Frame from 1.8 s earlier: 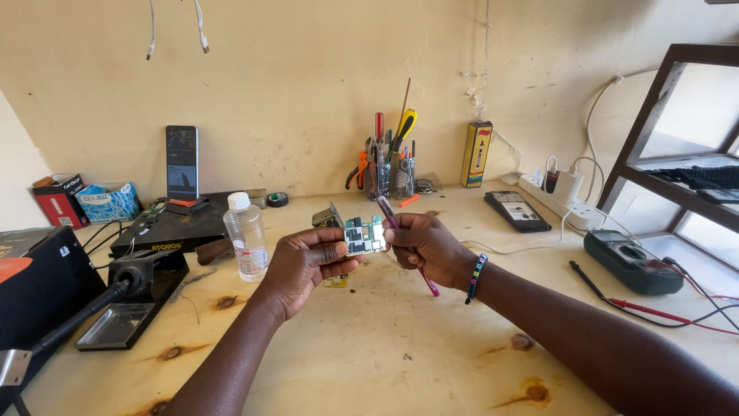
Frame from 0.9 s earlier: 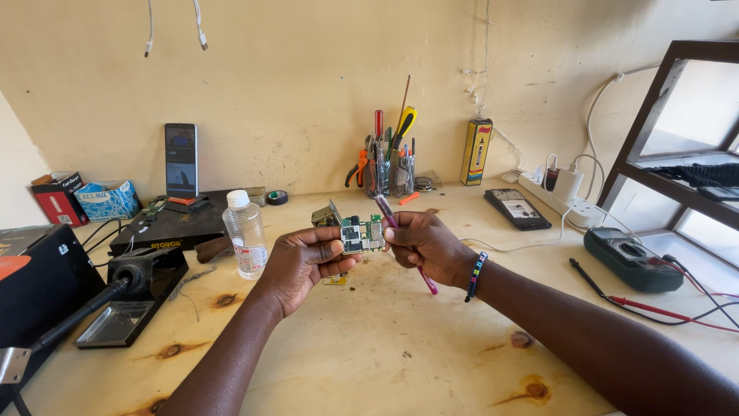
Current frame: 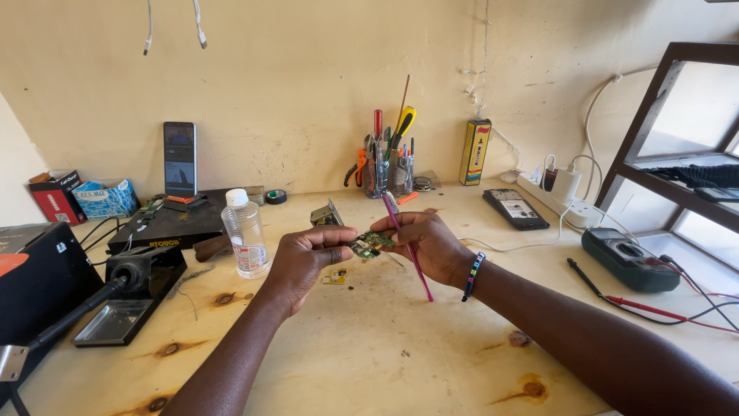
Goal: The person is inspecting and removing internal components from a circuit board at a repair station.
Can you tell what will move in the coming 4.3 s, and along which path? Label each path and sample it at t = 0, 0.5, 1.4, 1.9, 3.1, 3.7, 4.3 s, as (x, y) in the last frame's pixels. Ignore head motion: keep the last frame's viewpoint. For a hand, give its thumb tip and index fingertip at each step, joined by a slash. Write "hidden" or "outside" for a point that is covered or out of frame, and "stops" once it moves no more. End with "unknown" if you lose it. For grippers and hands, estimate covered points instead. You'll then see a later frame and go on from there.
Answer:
green phone circuit board: (369, 244) (370, 247) (364, 240) (357, 245) stops
pink toothbrush: (409, 246) (409, 248) (402, 254) (400, 256) stops
left hand: (353, 252)/(353, 232) (355, 259)/(354, 236) (344, 239)/(349, 230) (339, 236)/(340, 230) (334, 226)/(342, 224) stops
right hand: (392, 240)/(374, 225) (397, 242)/(372, 225) (385, 246)/(369, 239) (382, 248)/(367, 243) (374, 259)/(365, 250) stops

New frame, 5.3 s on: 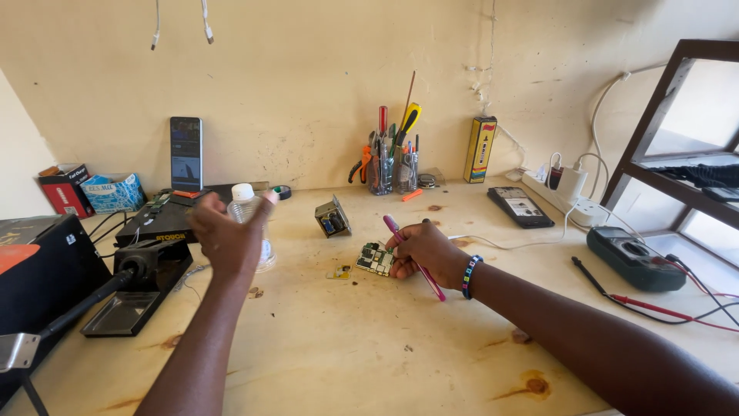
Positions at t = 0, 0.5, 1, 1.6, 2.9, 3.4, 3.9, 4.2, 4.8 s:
pink toothbrush: (415, 258) (414, 258) (405, 244) (404, 244) (404, 244) (404, 244) (397, 241) (397, 246) (379, 259)
clear plastic bottle with white cap: (251, 224) (307, 229) (322, 242) (324, 242) (326, 241) (328, 242) (321, 224) (273, 229) (276, 228)
left hand: (271, 197)/(214, 198) (307, 250)/(311, 215) (314, 250)/(329, 224) (311, 241)/(331, 225) (314, 241)/(332, 225) (317, 244)/(334, 225) (326, 248)/(315, 216) (294, 233)/(252, 210) (369, 287)/(378, 281)
right hand: (397, 254)/(390, 249) (398, 255)/(389, 250) (397, 250)/(395, 251) (398, 250)/(395, 252) (399, 249)/(397, 252) (399, 248)/(400, 246) (399, 241)/(393, 241) (397, 244)/(389, 245) (388, 262)/(379, 263)

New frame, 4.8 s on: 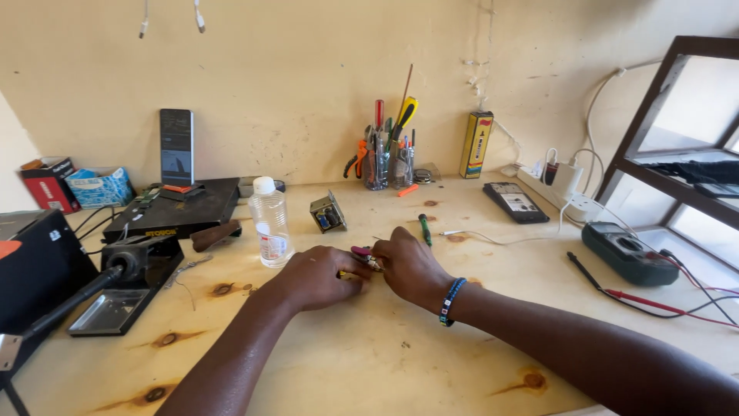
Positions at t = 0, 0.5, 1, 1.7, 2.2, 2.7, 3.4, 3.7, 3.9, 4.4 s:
green phone circuit board: (369, 262) (370, 263) (370, 262) (375, 262) (373, 260) (371, 261) (373, 259) (373, 238) (370, 229) (366, 228)
pink toothbrush: (375, 254) (376, 251) (377, 250) (381, 249) (379, 248) (377, 249) (394, 241) (400, 224) (405, 219) (406, 227)
left hand: (365, 283)/(374, 276) (359, 290)/(368, 282) (362, 293)/(368, 280) (361, 290)/(370, 279) (361, 290)/(368, 281) (361, 290)/(368, 279) (359, 289)/(368, 279) (344, 236)/(352, 233) (346, 234)/(348, 225) (344, 232)/(349, 222)
right hand: (384, 258)/(375, 258) (386, 254)/(378, 256) (384, 252)/(378, 255) (395, 247)/(382, 251) (391, 248)/(380, 254) (391, 246)/(376, 256) (388, 250)/(388, 251) (393, 230)/(392, 229) (391, 221)/(389, 219) (389, 219)/(385, 216)

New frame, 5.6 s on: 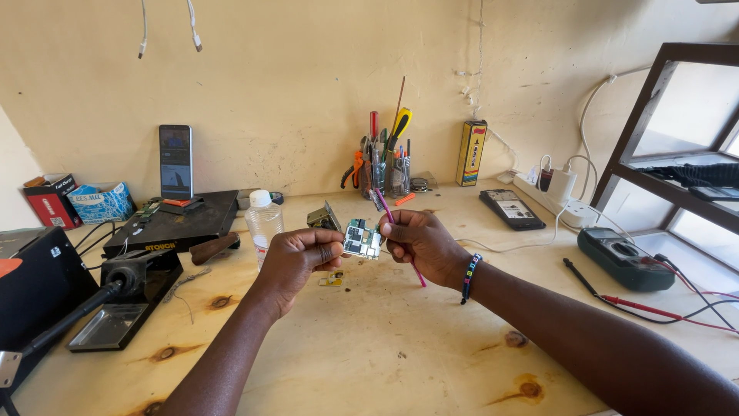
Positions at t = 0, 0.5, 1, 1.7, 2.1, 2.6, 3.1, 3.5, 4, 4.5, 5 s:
green phone circuit board: (363, 240) (374, 255) (374, 268) stops
pink toothbrush: (401, 237) (413, 250) (414, 262) stops
clear plastic bottle with white cap: (266, 231) (266, 231) (273, 231) (319, 246) (324, 247) stops
left hand: (340, 247)/(345, 236) (325, 228)/(325, 225) (294, 242)/(261, 221) (309, 245)/(331, 231) (313, 242)/(335, 231) (315, 245)/(336, 229) (317, 245)/(336, 231) stops
right hand: (382, 229)/(380, 226) (391, 240)/(391, 240) (395, 255)/(392, 256) stops

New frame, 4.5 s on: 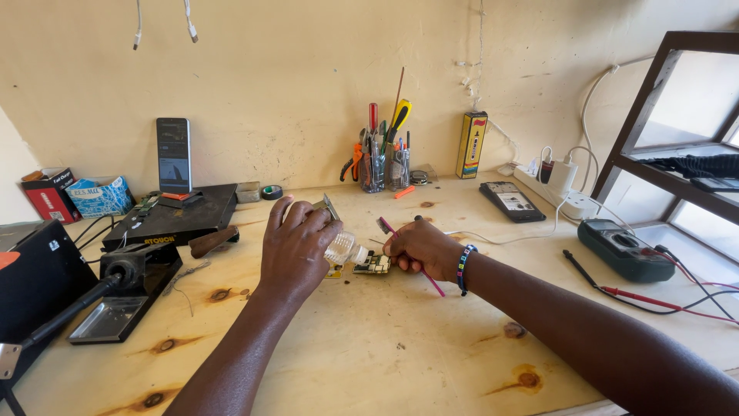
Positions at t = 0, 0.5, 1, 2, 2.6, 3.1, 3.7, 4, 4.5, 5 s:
pink toothbrush: (411, 257) (411, 257) (410, 257) (411, 257) (411, 257) (398, 244) (390, 249) (393, 253) stops
clear plastic bottle with white cap: (326, 243) (324, 244) (323, 240) (329, 240) (311, 228) (248, 228) stops
left hand: (318, 245)/(336, 227) (318, 240)/(335, 229) (317, 236)/(332, 224) (322, 240)/(338, 223) (313, 246)/(308, 210) (274, 205)/(210, 179) (359, 292)/(364, 277) (370, 306)/(366, 281) (369, 317)/(364, 284) (371, 323)/(366, 281)

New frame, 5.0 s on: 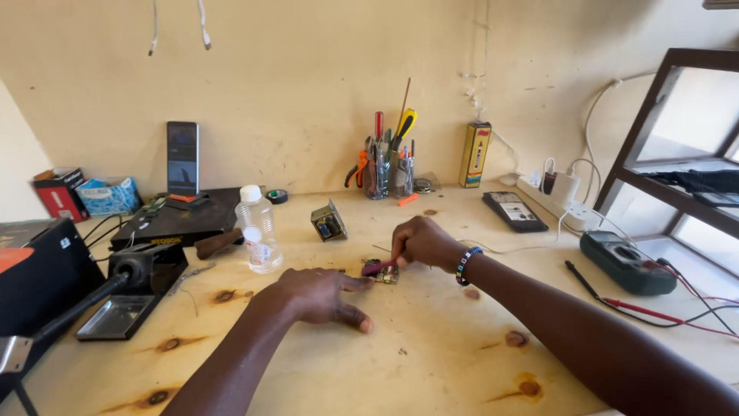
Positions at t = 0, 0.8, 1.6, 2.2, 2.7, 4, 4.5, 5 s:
pink toothbrush: (396, 261) (393, 258) (391, 260) (391, 259) (404, 244) (404, 261) (399, 263) (408, 264)

